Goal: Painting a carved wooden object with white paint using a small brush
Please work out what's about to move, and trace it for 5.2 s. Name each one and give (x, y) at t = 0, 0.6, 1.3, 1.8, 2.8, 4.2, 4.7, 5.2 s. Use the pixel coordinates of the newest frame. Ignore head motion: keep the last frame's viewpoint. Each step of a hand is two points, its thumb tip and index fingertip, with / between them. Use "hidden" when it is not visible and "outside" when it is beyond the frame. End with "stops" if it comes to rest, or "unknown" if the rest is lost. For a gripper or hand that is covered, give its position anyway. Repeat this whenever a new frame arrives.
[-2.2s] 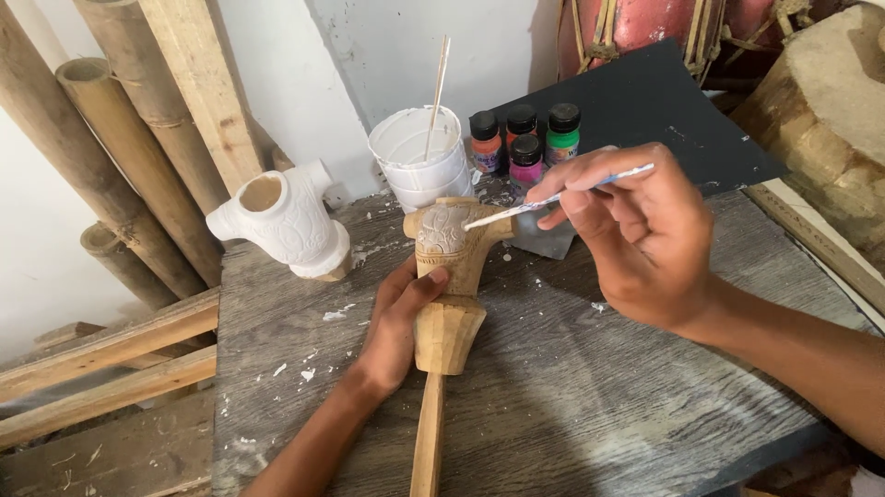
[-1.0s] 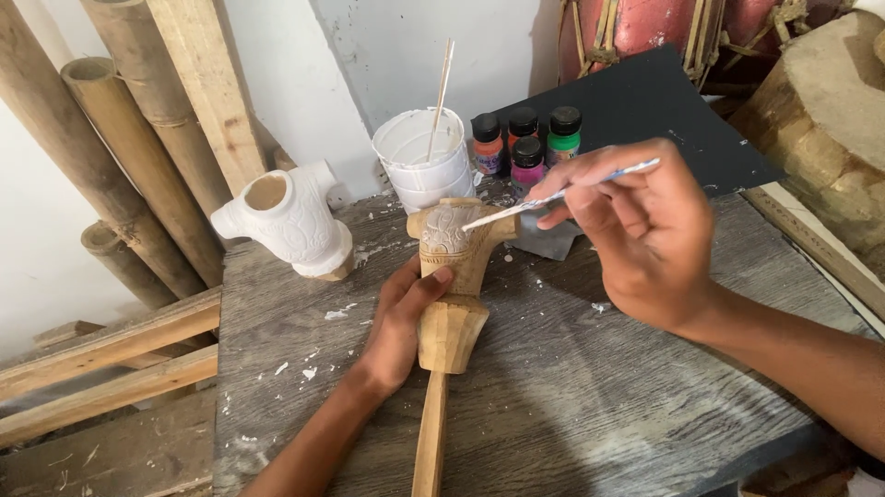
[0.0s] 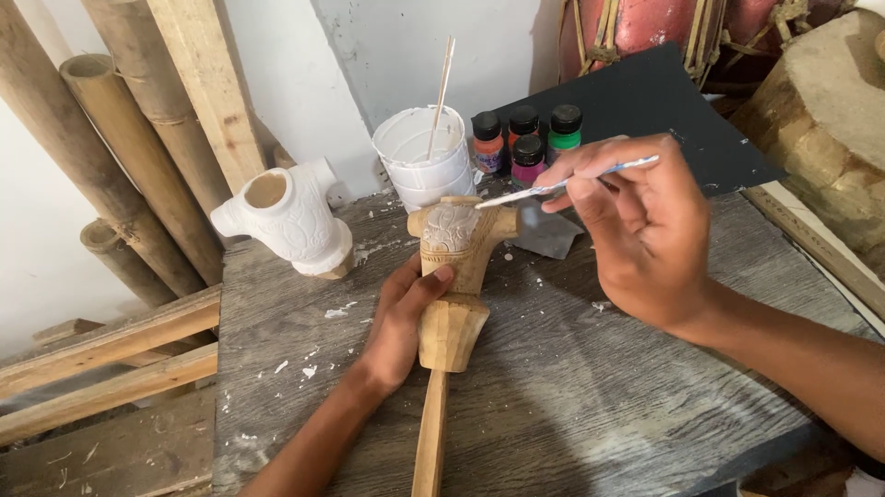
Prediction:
small paintbrush: (567, 182) (562, 180) (554, 197) (559, 190) (564, 185) (569, 181) (559, 206) (561, 206)
right hand: (578, 191)/(586, 173) (578, 188)/(578, 173) (573, 202)/(577, 185) (574, 198)/(576, 182) (580, 189)/(583, 176) (585, 183)/(583, 172) (578, 209)/(575, 194) (576, 213)/(577, 205)

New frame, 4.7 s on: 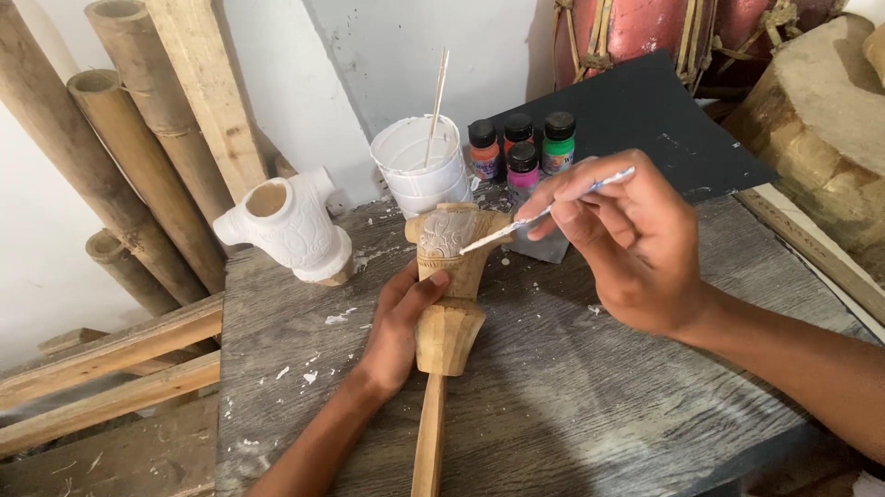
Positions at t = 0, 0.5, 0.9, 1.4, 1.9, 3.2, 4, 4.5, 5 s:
small paintbrush: (548, 211) (550, 211) (553, 204) (546, 227) (557, 194) (554, 201) (550, 204) (548, 219) (556, 188)
right hand: (566, 214)/(563, 199) (564, 218)/(565, 210) (569, 205)/(569, 193) (566, 236)/(559, 226) (572, 202)/(566, 190) (570, 200)/(565, 191) (567, 205)/(565, 195) (564, 224)/(560, 210) (572, 192)/(568, 187)

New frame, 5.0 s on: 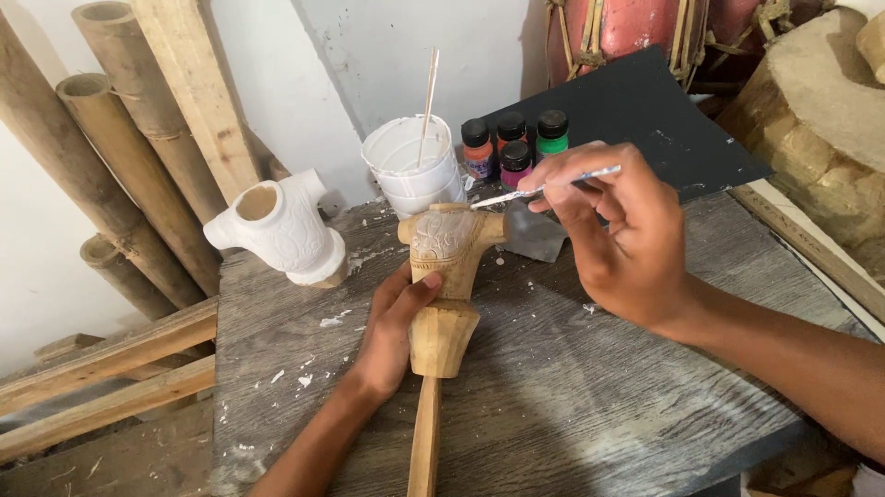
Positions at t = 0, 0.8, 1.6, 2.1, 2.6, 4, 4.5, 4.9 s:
right hand: (562, 192)/(558, 186) (565, 186)/(568, 176) (569, 179)/(572, 170) (561, 189)/(560, 177) (556, 191)/(561, 176) (558, 196)/(563, 182) stops

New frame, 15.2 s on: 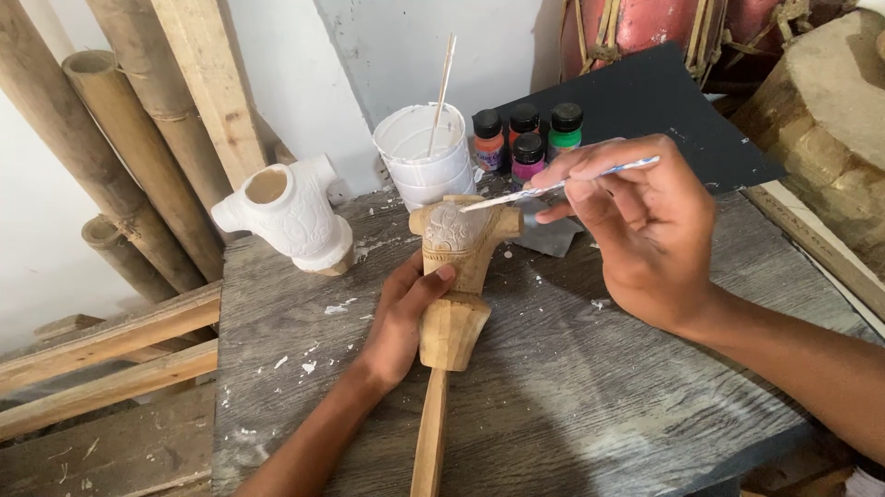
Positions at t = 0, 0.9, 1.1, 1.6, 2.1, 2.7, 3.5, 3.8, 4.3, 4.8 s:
small paintbrush: (561, 184) (555, 193) (547, 204) (551, 194) (552, 200) (552, 202) (545, 207) (549, 206) stops
right hand: (578, 190)/(583, 176) (575, 198)/(576, 183) (567, 209)/(566, 194) (572, 199)/(574, 184) (570, 203)/(571, 188) (570, 203)/(570, 191) (562, 212)/(564, 198) (565, 207)/(568, 194) stops

